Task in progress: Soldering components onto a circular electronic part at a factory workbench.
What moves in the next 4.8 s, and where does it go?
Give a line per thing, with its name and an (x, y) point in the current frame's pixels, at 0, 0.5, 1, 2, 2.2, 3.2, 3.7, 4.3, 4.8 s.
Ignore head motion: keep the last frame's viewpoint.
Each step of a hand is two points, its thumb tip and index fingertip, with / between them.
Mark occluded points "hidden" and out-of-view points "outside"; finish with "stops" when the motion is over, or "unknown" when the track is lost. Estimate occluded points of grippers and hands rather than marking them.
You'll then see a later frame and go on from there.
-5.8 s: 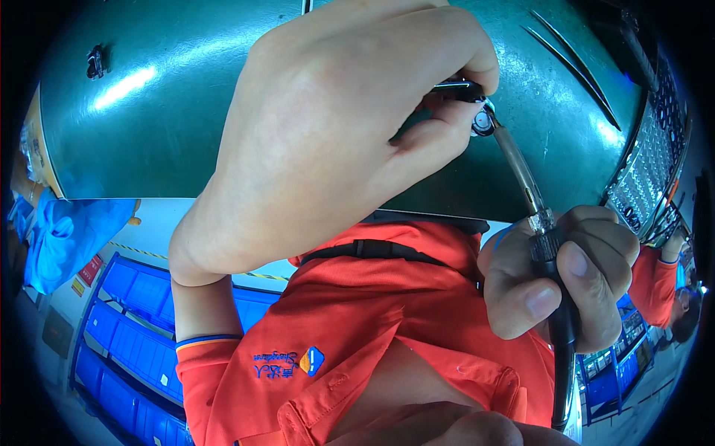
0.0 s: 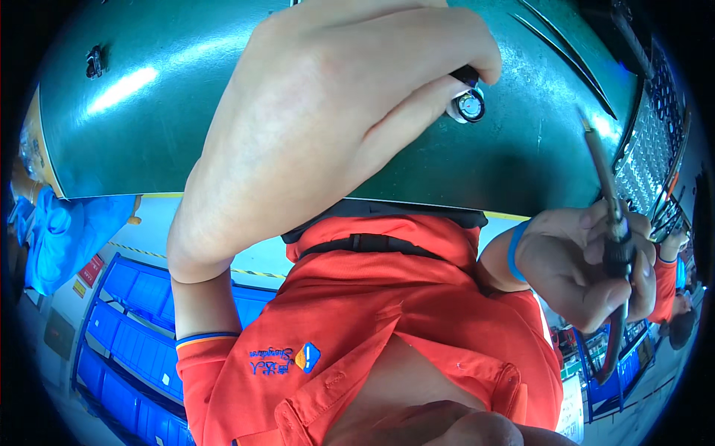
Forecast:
soldering iron: (618, 240) (657, 205) (671, 207) (566, 196) (581, 214) (589, 213) (562, 195) (582, 193) (579, 200)
black earbud housing: hidden (442, 59) (439, 62) (432, 68) (442, 55) (467, 54) (466, 61) (476, 50) (471, 52)
right hand: (617, 309)/(644, 269) (651, 257)/(669, 222) (664, 254)/(685, 220) (589, 259)/(610, 195) (601, 279)/(623, 213) (612, 276)/(632, 215) (584, 249)/(606, 197) (603, 251)/(623, 195) (601, 261)/(621, 200)

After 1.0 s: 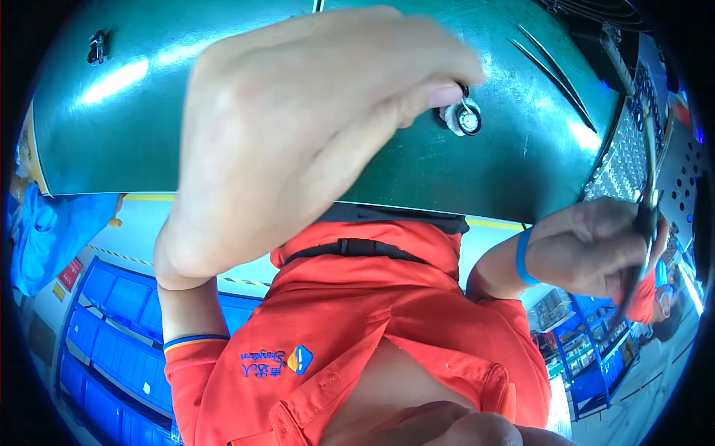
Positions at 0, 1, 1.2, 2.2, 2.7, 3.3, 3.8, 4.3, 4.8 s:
soldering iron: (648, 212) (553, 205) (566, 220) (573, 219) (549, 204) (567, 202) (564, 208) (552, 205) (558, 224)
black earbud housing: (442, 79) (438, 86) (450, 76) (471, 75) (468, 82) (478, 72) (473, 73) (471, 78) (470, 79)
right hand: (642, 253)/(662, 223) (574, 259)/(592, 204) (585, 276)/(604, 219) (594, 273)/(611, 220) (570, 251)/(588, 205) (586, 252)/(603, 203) (585, 261)/(602, 208) (568, 256)/(587, 207) (577, 281)/(598, 227)

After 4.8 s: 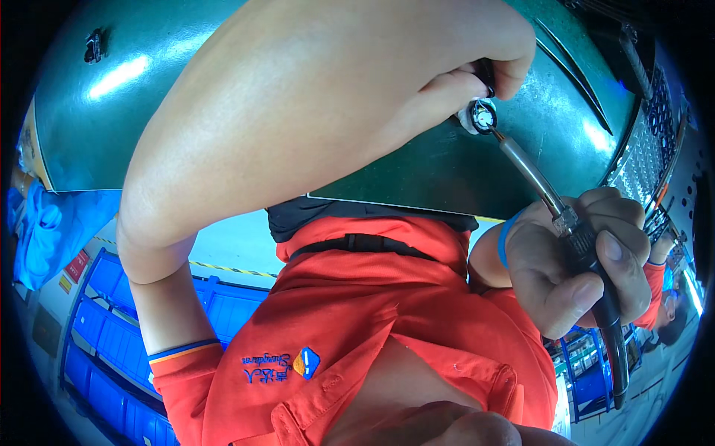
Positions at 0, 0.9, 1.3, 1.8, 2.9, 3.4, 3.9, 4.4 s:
soldering iron: (572, 233) (571, 235) (656, 245) (675, 207) (574, 143) (494, 167) (561, 191) (609, 231)
black earbud housing: (484, 74) (481, 73) (438, 91) (389, 92) hidden hidden hidden hidden
round speaker driver: (484, 117) (484, 117) (484, 117) (430, 103) hidden hidden hidden hidden
black earbud housing: hidden hidden hidden hidden hidden (415, 120) (429, 172) (416, 91)
left hand: (427, 100)/(463, 89) (435, 100)/(470, 88) (414, 96)/(455, 84) (381, 103)/(423, 88) unknown
right hand: (588, 295)/(613, 239) (586, 300)/(616, 246) (641, 264)/(660, 252) (650, 194)/(665, 194) (514, 142)/(546, 147) (436, 159)/(438, 161) (457, 176)/(484, 193) (604, 302)/(643, 242)

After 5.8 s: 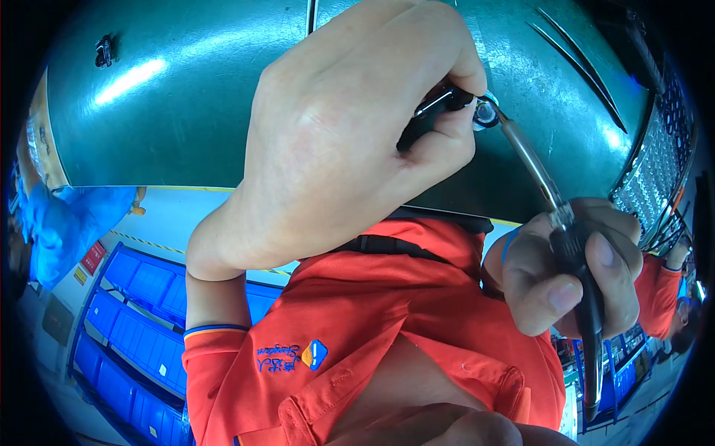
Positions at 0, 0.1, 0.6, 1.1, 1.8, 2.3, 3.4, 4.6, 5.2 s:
soldering iron: (566, 231) (569, 237) (576, 231) (561, 228) (581, 236) (573, 228) (581, 255) (673, 240) (616, 169)
black earbud housing: (449, 99) (450, 99) (448, 94) (442, 100) (449, 92) (458, 75) (455, 84) hidden hidden
left hand: (427, 92)/(448, 75) (425, 92)/(447, 75) (426, 93)/(447, 76) (423, 95)/(444, 77) (425, 91)/(446, 71) (426, 89)/(452, 68) (420, 80)/(445, 58) unknown
right hand: (559, 289)/(601, 239) (562, 300)/(605, 249) (573, 301)/(611, 242) (552, 288)/(596, 233) (582, 306)/(620, 248) (583, 289)/(619, 232) (582, 327)/(620, 274) (680, 201)/(687, 197) (513, 154)/(560, 179)

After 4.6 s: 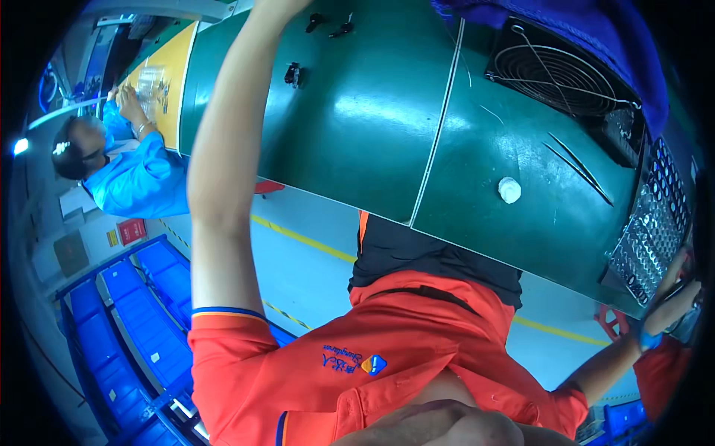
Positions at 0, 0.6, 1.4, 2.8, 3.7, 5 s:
soldering iron: (674, 290) (595, 217) (575, 226) (550, 247) (551, 257) (546, 248)
black earbud housing: hidden hidden (494, 223) (487, 182) (480, 184) (492, 179)
right hand: (679, 253)/(684, 245) (532, 217)/(557, 227) (509, 238)/(527, 233) (548, 270)/(572, 238) (556, 294)/(575, 254) (551, 279)/(568, 237)

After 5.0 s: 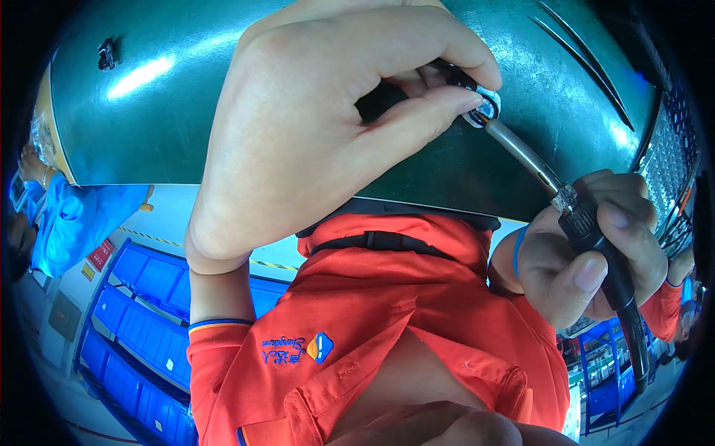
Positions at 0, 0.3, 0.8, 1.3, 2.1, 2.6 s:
soldering iron: (573, 212) (586, 244) (633, 259) (644, 240) (609, 184) (563, 179)
black earbud housing: (456, 76) (450, 76) (419, 81) (397, 106) hidden hidden
left hand: (432, 80)/(452, 58) (415, 80)/(435, 60) (408, 92)/(441, 68) (412, 97)/(427, 83) unknown
right hand: (580, 274)/(612, 200) (595, 304)/(628, 234) (612, 309)/(647, 281) (638, 226)/(654, 227) (540, 161)/(574, 179) (489, 149)/(499, 158)

